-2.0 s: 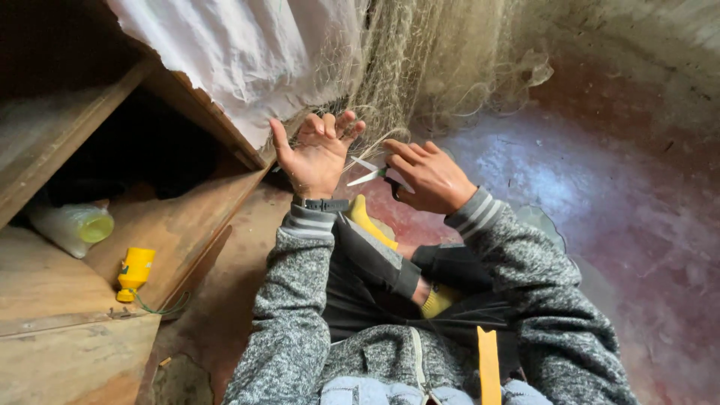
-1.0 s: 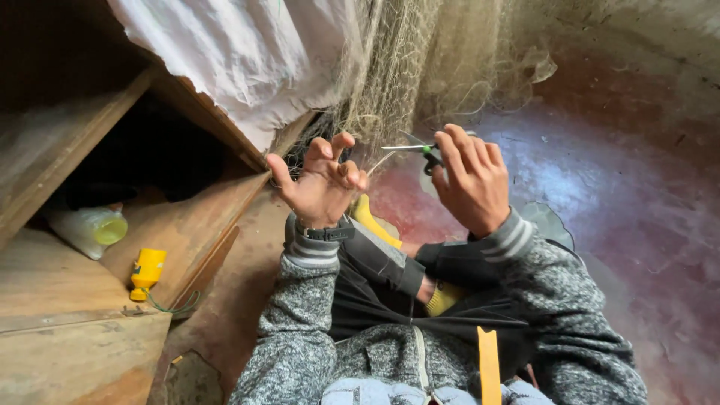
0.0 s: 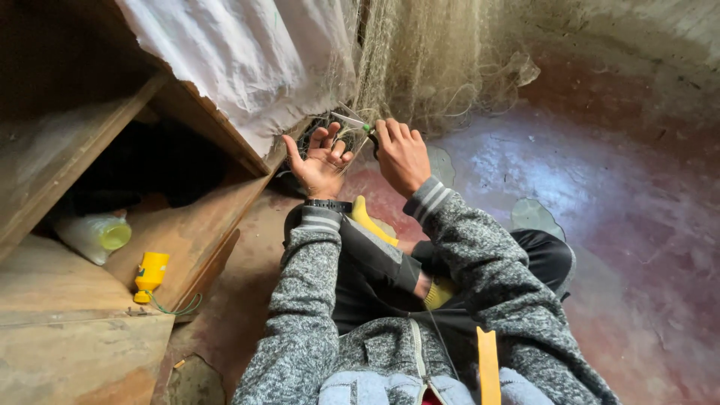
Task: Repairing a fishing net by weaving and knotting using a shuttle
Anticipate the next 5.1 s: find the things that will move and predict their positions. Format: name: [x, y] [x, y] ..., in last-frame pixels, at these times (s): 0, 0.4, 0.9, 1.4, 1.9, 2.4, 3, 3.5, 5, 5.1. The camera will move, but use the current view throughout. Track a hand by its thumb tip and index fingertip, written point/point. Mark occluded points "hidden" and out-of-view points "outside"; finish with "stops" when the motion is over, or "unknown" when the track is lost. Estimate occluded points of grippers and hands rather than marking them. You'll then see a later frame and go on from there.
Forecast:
black-handled scissors: [367, 127] [363, 127] [364, 127] [435, 176] [424, 190] [413, 204] stops
yellow-orange netting shuttle: [488, 366] [488, 366] [488, 366] [488, 366] [488, 366] [454, 277] [397, 132] [438, 147] [448, 166] [447, 167]
beige fishing net: [394, 68] [395, 66] [396, 66] [389, 77] [371, 77] [383, 94] [395, 86] [387, 79] [411, 78] [410, 81]
left hand: [284, 138]/[323, 129] [287, 138]/[326, 129] [287, 139]/[327, 132] [273, 141]/[310, 137] [258, 153]/[303, 152] [266, 173]/[313, 170] [289, 179]/[315, 178] [311, 157]/[315, 130] [345, 133]/[353, 133] [342, 132]/[352, 136]
right hand: [383, 151]/[380, 124] [378, 149]/[376, 127] [377, 154]/[375, 127] [446, 192]/[442, 174] [415, 202]/[420, 198] [480, 355]/[457, 349] [383, 130]/[377, 132] [419, 132]/[408, 113] [428, 143]/[423, 146] [428, 143]/[423, 146]

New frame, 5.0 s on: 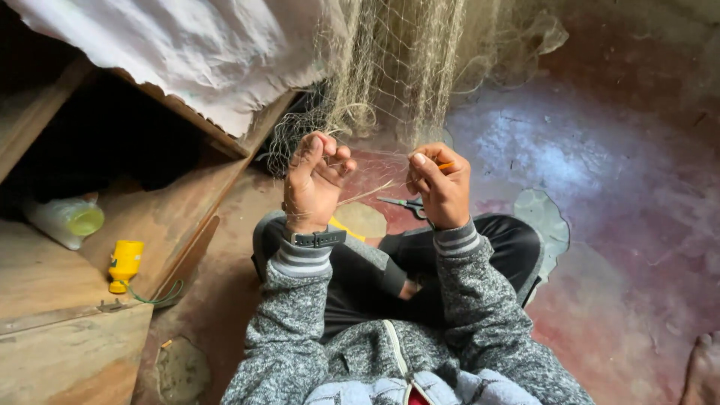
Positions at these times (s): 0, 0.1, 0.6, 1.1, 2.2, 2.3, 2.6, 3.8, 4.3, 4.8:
yellow-orange netting shuttle: [446, 166] [445, 167] [446, 171] [445, 171] [448, 164] [448, 164] [448, 160] [391, 145] [395, 139] [389, 167]
beige fishing net: [399, 73] [398, 77] [384, 84] [379, 85] [376, 81] [376, 82] [375, 85] [378, 88] [386, 85] [386, 91]
left hand: [316, 140]/[326, 141] [312, 140]/[324, 144] [308, 156]/[315, 152] [306, 166]/[311, 160] [252, 180]/[293, 181] [253, 186]/[299, 184] [263, 196]/[310, 181] [269, 219]/[328, 198] [269, 216]/[327, 197] [263, 208]/[317, 187]
right hand: [417, 158]/[412, 158] [417, 157]/[412, 157] [412, 160]/[409, 160] [414, 165]/[409, 166] [416, 164]/[417, 156] [417, 164]/[417, 156] [414, 164]/[417, 146] [340, 166]/[334, 154] [348, 161]/[341, 155] [348, 186]/[344, 182]

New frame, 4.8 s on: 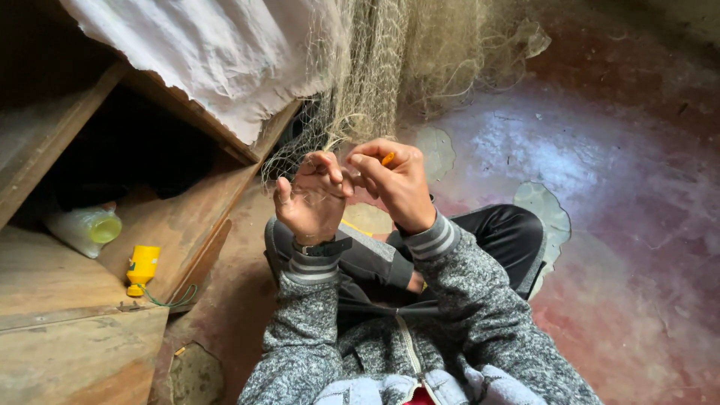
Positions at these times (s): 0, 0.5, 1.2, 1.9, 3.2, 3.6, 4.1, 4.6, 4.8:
yellow-orange netting shuttle: [388, 159] [478, 146] [524, 370] [510, 312] hidden [340, 148] [355, 132] [303, 152] [298, 161]
beige fishing net: [382, 70] [380, 80] [377, 61] [376, 79] [361, 86] [360, 85] [360, 77] [341, 77] [339, 77]
left hand: [277, 181]/[325, 161] [254, 179]/[305, 156] [262, 172]/[305, 150] [260, 182]/[310, 159] [263, 191]/[310, 159] [299, 184]/[320, 163] [298, 176]/[295, 146] [325, 196]/[310, 135] [332, 185]/[338, 163]
right hand: [353, 156]/[349, 154] [463, 128]/[446, 119] [475, 381]/[447, 365] [424, 232]/[421, 228] [400, 149]/[387, 140] [361, 157]/[339, 145] [359, 128]/[354, 118] [313, 145]/[316, 138] [306, 153]/[307, 146]

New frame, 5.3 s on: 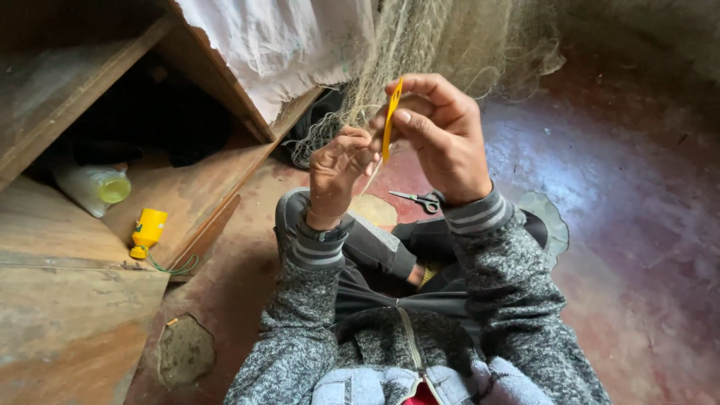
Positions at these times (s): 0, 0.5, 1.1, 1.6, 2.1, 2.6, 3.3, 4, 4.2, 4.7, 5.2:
yellow-orange netting shuttle: [391, 117] [417, 94] [368, 113] [396, 99] [528, 39] hidden hidden hidden [416, 124] [371, 120] [378, 121]
beige fishing net: [405, 51] [401, 60] [399, 56] [397, 57] [396, 83] [400, 77] [398, 81] [402, 77] [409, 76] [406, 72] [405, 70]
left hand: [370, 155]/[370, 149] [374, 169]/[379, 159] [367, 164]/[372, 145] [356, 159]/[358, 165] [335, 159]/[339, 162] [331, 157]/[337, 161] [326, 157]/[331, 161] [325, 159]/[333, 159] [321, 166]/[333, 156] [317, 161]/[324, 161] [321, 163]/[327, 165]
right hand: [400, 112]/[389, 89] [427, 88]/[423, 82] [379, 110]/[377, 98] [410, 92]/[409, 82] [600, 16]/[613, 6] unknown

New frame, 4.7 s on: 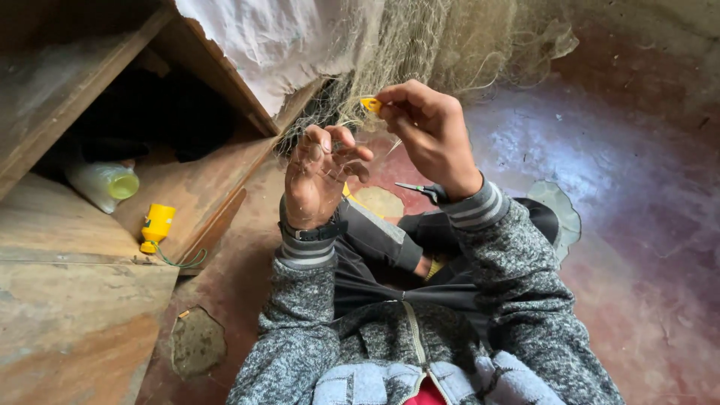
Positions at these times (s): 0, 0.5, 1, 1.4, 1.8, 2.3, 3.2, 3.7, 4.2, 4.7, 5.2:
yellow-orange netting shuttle: [372, 106] [379, 107] [396, 110] [398, 157] [401, 212] [405, 150] [411, 153] [384, 137] [488, 191] [472, 208] [396, 148]
beige fishing net: [407, 54] [406, 52] [404, 53] [411, 62] [409, 64] [417, 66] [405, 66] [405, 59] [398, 59] stops
left hand: [318, 150]/[325, 150] [322, 152]/[328, 154] [344, 154]/[352, 154] [340, 151]/[346, 156] [337, 147]/[342, 152] [347, 151]/[352, 154] [337, 156]/[341, 156] [341, 159]/[344, 159] [336, 146]/[341, 148] [335, 135]/[341, 135] [344, 138]/[350, 136]
right hand: [381, 112]/[375, 101] [386, 112]/[384, 103] [375, 116]/[379, 113] [323, 231]/[303, 223] [413, 221]/[390, 189] [411, 154]/[422, 108] [421, 160]/[427, 108] [396, 141]/[395, 101] [469, 190]/[465, 184] [446, 194]/[441, 190] [353, 136]/[350, 129]

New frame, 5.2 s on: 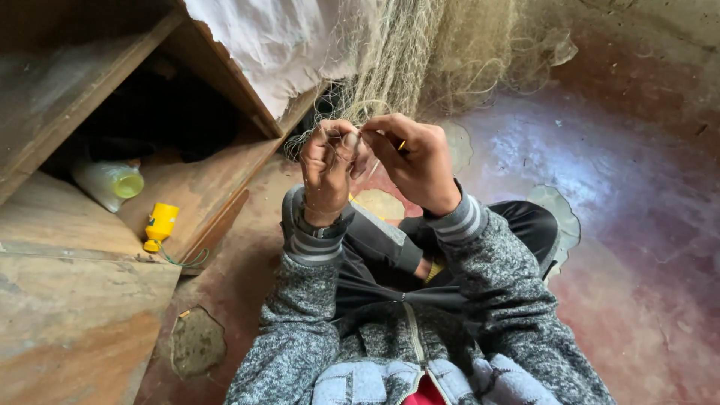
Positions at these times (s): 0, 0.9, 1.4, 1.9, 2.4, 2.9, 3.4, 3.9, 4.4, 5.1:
yellow-orange netting shuttle: [402, 146] [426, 125] [424, 124] [421, 125] [429, 155] [485, 196] [576, 179] [432, 158] [435, 181] [445, 188]
beige fishing net: [402, 62] [406, 57] [408, 56] [409, 55] [409, 60] [412, 58] [415, 54] [411, 55] stops
left hand: [352, 136]/[357, 135] [351, 122]/[356, 111] [352, 123]/[358, 111] [355, 115]/[360, 116] [348, 115]/[355, 115] [349, 115]/[353, 114] [355, 119]/[359, 124] [349, 115]/[350, 114] [355, 114]/[358, 114] [334, 115]/[337, 122]
right hand: [360, 134]/[357, 126] [386, 111]/[382, 111] [384, 111]/[381, 111] [380, 114]/[379, 113] [405, 150]/[409, 130] [454, 190]/[445, 196] [601, 160]/[570, 166] [398, 155]/[386, 153] [394, 170]/[375, 165] [406, 174]/[393, 170]

